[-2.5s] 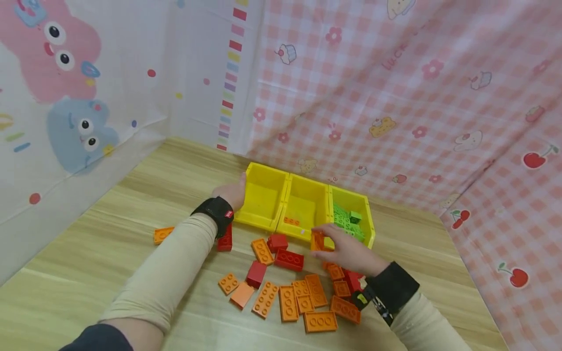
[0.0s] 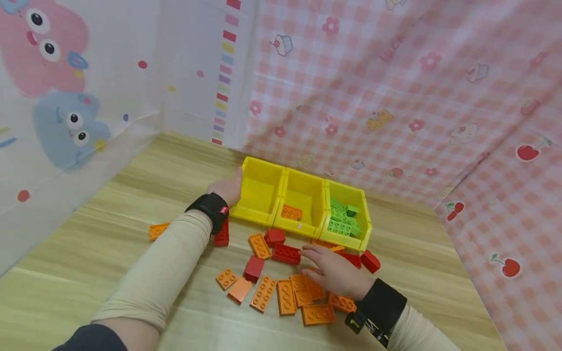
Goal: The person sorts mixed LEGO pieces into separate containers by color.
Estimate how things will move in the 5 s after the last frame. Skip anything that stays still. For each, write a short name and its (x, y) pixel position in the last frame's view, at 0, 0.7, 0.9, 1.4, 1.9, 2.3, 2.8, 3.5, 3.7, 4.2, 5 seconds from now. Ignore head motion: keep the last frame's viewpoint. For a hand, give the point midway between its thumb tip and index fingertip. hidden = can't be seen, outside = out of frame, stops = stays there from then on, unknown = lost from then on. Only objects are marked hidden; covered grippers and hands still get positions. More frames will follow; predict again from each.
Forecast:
orange rectangular brick: (314, 288) (314, 285) (314, 284) (310, 227) (293, 209) stops
orange rectangular brick: (286, 297) (286, 297) (286, 297) (286, 297) (286, 297) (286, 297) (286, 297) (286, 297) (286, 297) (287, 297) (297, 228)
right hand: (298, 258) (305, 283) (306, 279) (302, 226) (291, 205) (291, 204) (292, 209) (308, 258) (306, 270) (281, 294) (290, 226)

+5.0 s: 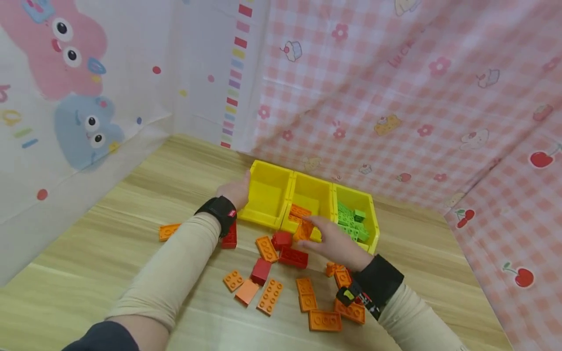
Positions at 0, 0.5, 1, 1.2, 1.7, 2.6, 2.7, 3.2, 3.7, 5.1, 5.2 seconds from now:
orange rectangular brick: (304, 231) (306, 197) (301, 201) (299, 205) (299, 205) (301, 205) (301, 205) (301, 205) (301, 205) hidden hidden
orange rectangular brick: (350, 311) (350, 311) (350, 311) (350, 311) (350, 311) (350, 311) (350, 311) (350, 305) (347, 292) (299, 202) (299, 202)
right hand: (297, 229) (302, 195) (298, 198) (298, 202) (296, 206) (324, 279) (333, 287) (341, 305) (336, 292) (295, 202) (294, 203)

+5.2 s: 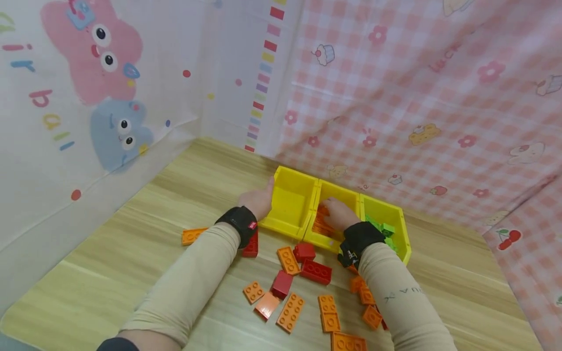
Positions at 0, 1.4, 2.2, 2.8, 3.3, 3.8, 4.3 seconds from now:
orange rectangular brick: hidden (361, 280) (352, 268) (334, 215) (326, 198) (324, 201) (325, 204)
right hand: (318, 211) (356, 273) (346, 258) (331, 211) (324, 196) (319, 198) (317, 204)

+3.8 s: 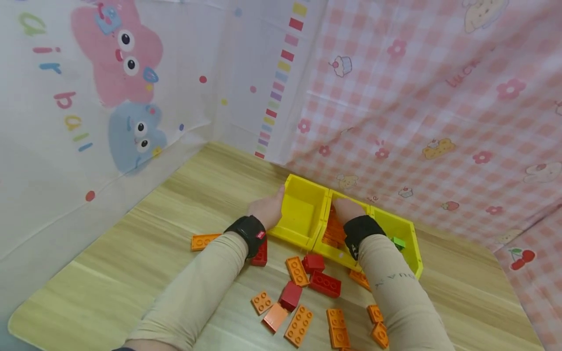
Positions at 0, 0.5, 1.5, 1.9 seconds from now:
right hand: (328, 207) (326, 213) (360, 281) (359, 284)

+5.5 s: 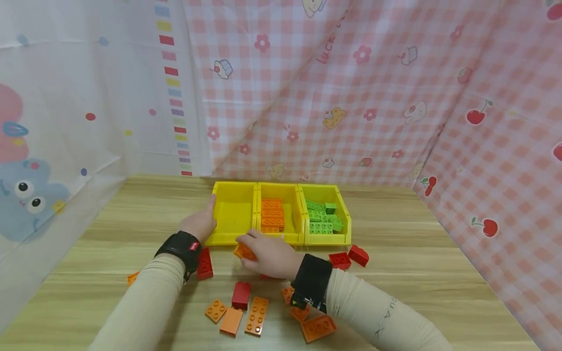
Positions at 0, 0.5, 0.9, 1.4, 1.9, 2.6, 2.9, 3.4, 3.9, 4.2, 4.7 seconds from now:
orange rectangular brick: (244, 252) (281, 230) (273, 223) (270, 225) (271, 227) (271, 227) (271, 227) (271, 227) hidden hidden hidden
orange rectangular brick: (256, 316) (256, 316) (256, 316) (256, 316) (256, 316) (256, 320) (258, 314) (283, 251) (274, 212) stops
right hand: (241, 247) (274, 230) (269, 225) (265, 228) (269, 240) (257, 309) (260, 304) (282, 250) (274, 215) (272, 215) (268, 227)

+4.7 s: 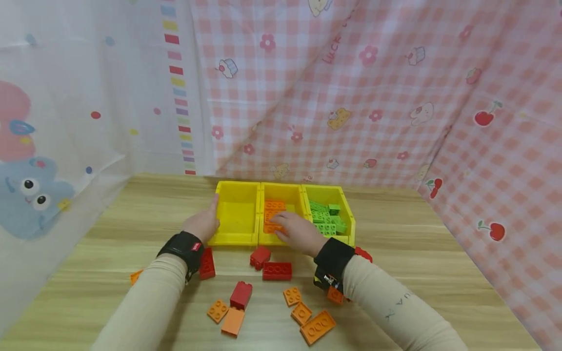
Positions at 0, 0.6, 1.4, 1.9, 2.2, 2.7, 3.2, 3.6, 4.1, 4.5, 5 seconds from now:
small orange square brick: (292, 295) (292, 295) (293, 261) (293, 225) (292, 225) (293, 228) (294, 229) (294, 229) (294, 229) (294, 229) hidden
orange rectangular brick: (318, 328) (318, 328) (318, 328) (318, 328) (318, 328) (318, 328) (318, 328) (319, 328) (318, 327) (303, 310) (287, 238)
right hand: (271, 227) (285, 293) (286, 262) (287, 226) (288, 225) (289, 228) (295, 274) (309, 318) (312, 324) (297, 306) (281, 239)

